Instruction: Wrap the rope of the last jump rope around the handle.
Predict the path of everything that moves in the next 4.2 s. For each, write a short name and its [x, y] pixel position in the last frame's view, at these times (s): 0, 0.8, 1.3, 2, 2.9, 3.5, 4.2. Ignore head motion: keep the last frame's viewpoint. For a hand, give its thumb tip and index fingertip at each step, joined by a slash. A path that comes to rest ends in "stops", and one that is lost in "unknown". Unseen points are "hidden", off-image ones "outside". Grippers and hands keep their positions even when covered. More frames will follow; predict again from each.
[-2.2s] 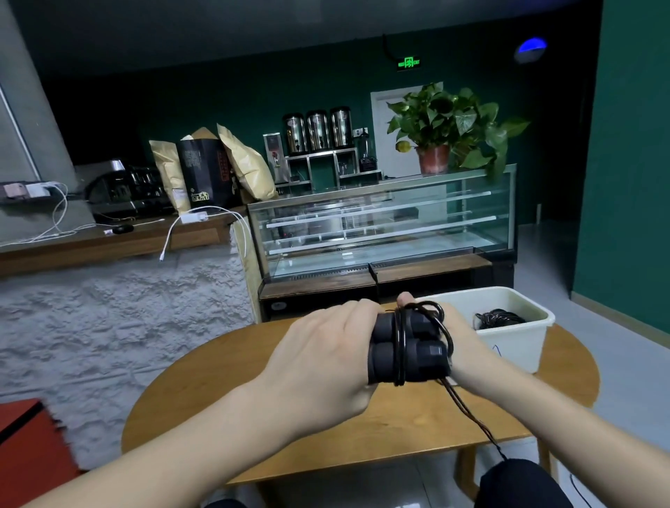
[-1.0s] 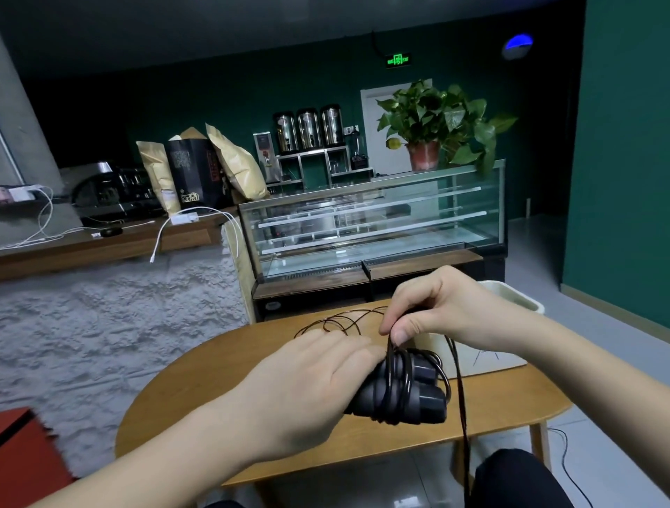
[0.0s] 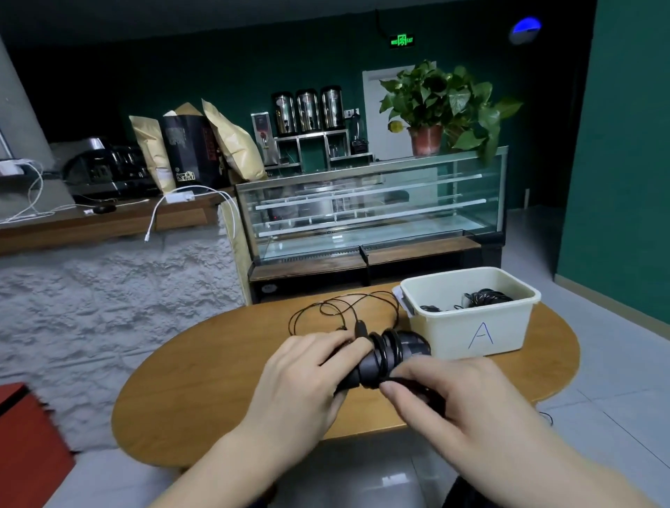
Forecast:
black jump rope with foam handles: [382, 358] [406, 446] [383, 441] [381, 438] [356, 410] [379, 443] [400, 484]
left hand: [342, 393]/[367, 345] [386, 468]/[377, 433] [388, 473]/[360, 447] [381, 462]/[372, 427] [336, 414]/[325, 400] [375, 456]/[361, 429] [363, 452]/[367, 435]
right hand: [386, 392]/[395, 404] [417, 458]/[423, 503] outside [383, 472]/[389, 468] [379, 481]/[370, 491] [379, 504]/[401, 494] [365, 429]/[375, 435]

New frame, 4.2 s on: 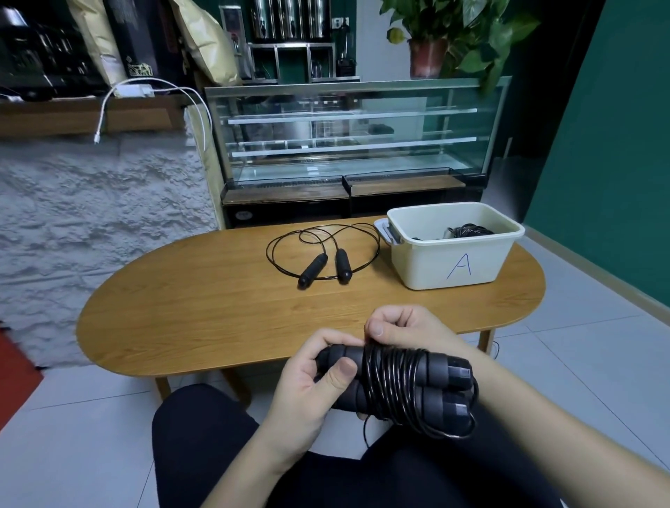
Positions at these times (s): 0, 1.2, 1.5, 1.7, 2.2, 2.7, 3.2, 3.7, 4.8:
black jump rope with foam handles: [394, 384] [389, 393] [395, 409] [384, 380] [352, 352] [373, 389] [357, 340] [361, 310] [373, 271]
left hand: [360, 356]/[360, 343] [352, 351]/[352, 356] [364, 357]/[361, 363] [338, 332]/[347, 353] [313, 320]/[307, 342] [344, 342]/[338, 357] [322, 324]/[344, 337] [309, 308]/[326, 329] [379, 269]/[402, 263]
right hand: [362, 335]/[369, 342] [369, 366]/[378, 353] [370, 349]/[368, 347] [367, 375]/[368, 387] [330, 425]/[335, 422] [366, 372]/[372, 371] [358, 357]/[349, 372] [354, 311]/[344, 327] [406, 276]/[397, 271]

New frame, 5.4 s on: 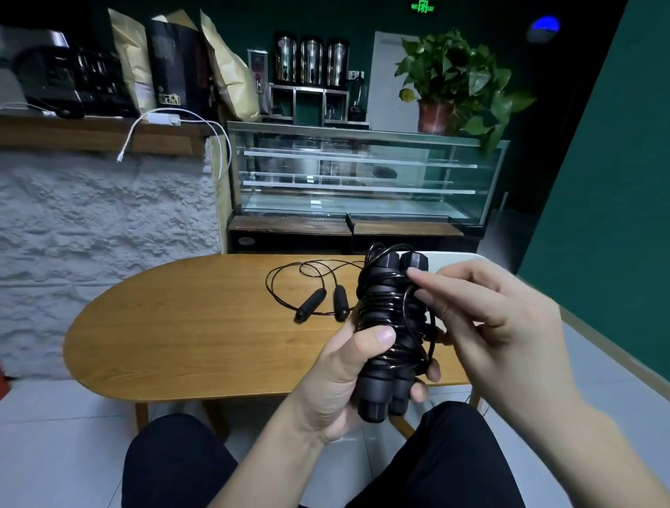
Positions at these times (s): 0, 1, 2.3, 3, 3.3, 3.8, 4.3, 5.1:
black jump rope with foam handles: [389, 327] [385, 326] [384, 319] [382, 281] [416, 247] [452, 262] [448, 289] [454, 282]
left hand: [409, 327]/[423, 304] [402, 316]/[402, 304] [393, 313]/[425, 311] [382, 273]/[401, 281] [417, 241]/[417, 246] [454, 252]/[444, 259] [448, 281]/[436, 288] [351, 239]/[354, 236]
right hand: [425, 292]/[411, 275] [408, 301]/[417, 295] [419, 269]/[424, 266] [407, 242]/[405, 250] [429, 231]/[425, 228] [455, 249]/[460, 253] [452, 267]/[454, 276] [377, 242]/[373, 244]

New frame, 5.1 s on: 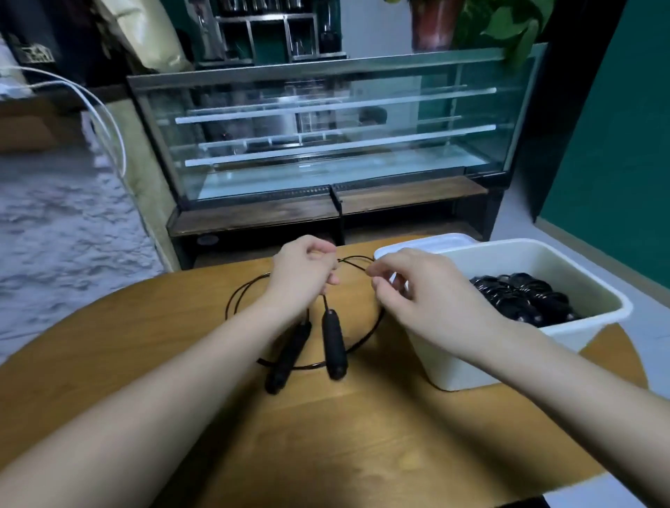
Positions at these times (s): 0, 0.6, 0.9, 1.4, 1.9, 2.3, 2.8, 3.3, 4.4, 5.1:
black jump rope with foam handles: [312, 340] [305, 338] [290, 338] outside hidden hidden hidden hidden hidden hidden
left hand: [331, 259]/[335, 253] [302, 354]/[288, 355] [296, 333]/[300, 340] outside/[354, 506] unknown
right hand: [376, 279]/[368, 278] [317, 344]/[337, 335] [301, 332]/[315, 331] outside unknown

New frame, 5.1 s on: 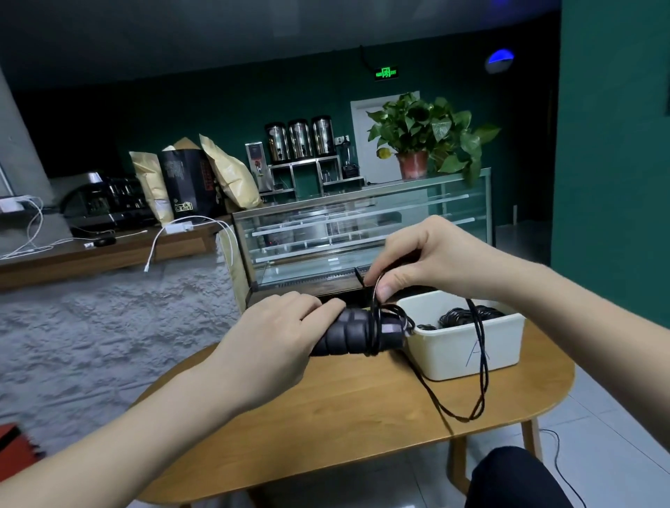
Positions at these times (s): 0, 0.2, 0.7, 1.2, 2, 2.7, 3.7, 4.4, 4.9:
black jump rope with foam handles: [351, 332] [352, 321] [337, 281] [347, 330] [360, 297] [374, 354] [377, 333] [376, 369] [383, 347]
left hand: [296, 335]/[334, 300] [310, 326]/[342, 290] [282, 315]/[304, 269] [287, 339]/[321, 308] [310, 316]/[336, 276] [321, 338]/[350, 319] [331, 348]/[353, 296] [340, 358]/[352, 343] [343, 356]/[354, 317]
right hand: [376, 293]/[367, 281] [376, 280]/[365, 283] [358, 346]/[350, 348] [372, 333]/[373, 324] [363, 370]/[352, 388] [385, 346]/[389, 340] [380, 368]/[374, 390] [382, 347]/[381, 343] [399, 362]/[394, 369]

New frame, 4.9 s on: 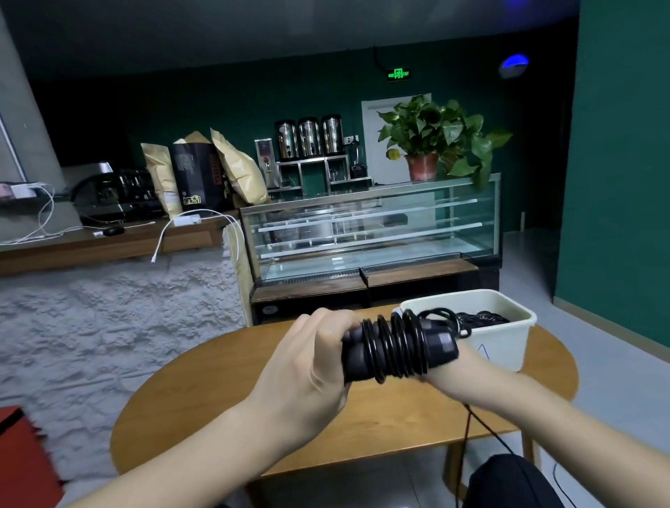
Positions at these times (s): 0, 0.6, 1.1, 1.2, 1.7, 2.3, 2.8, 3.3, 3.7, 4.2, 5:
black jump rope with foam handles: [387, 348] [368, 315] [392, 363] [392, 365] [377, 304] [392, 372] [382, 324] [386, 330] [404, 401] [344, 334] [320, 376]
left hand: [346, 354]/[360, 315] [327, 326]/[341, 312] [354, 359]/[360, 340] [350, 360]/[355, 340] [338, 335]/[341, 308] [351, 360]/[358, 335] [338, 356]/[338, 324] [349, 360]/[351, 314] [354, 407]/[355, 334] [379, 403]/[380, 353] [344, 364]/[369, 391]
right hand: [402, 363]/[397, 370] [364, 355]/[369, 359] [376, 321]/[369, 316] [380, 321]/[368, 319] [355, 369]/[347, 389] [375, 334]/[394, 331] [362, 364]/[362, 365] [364, 388]/[379, 396] [348, 367]/[344, 360] [376, 325]/[381, 381] [360, 374]/[354, 371]

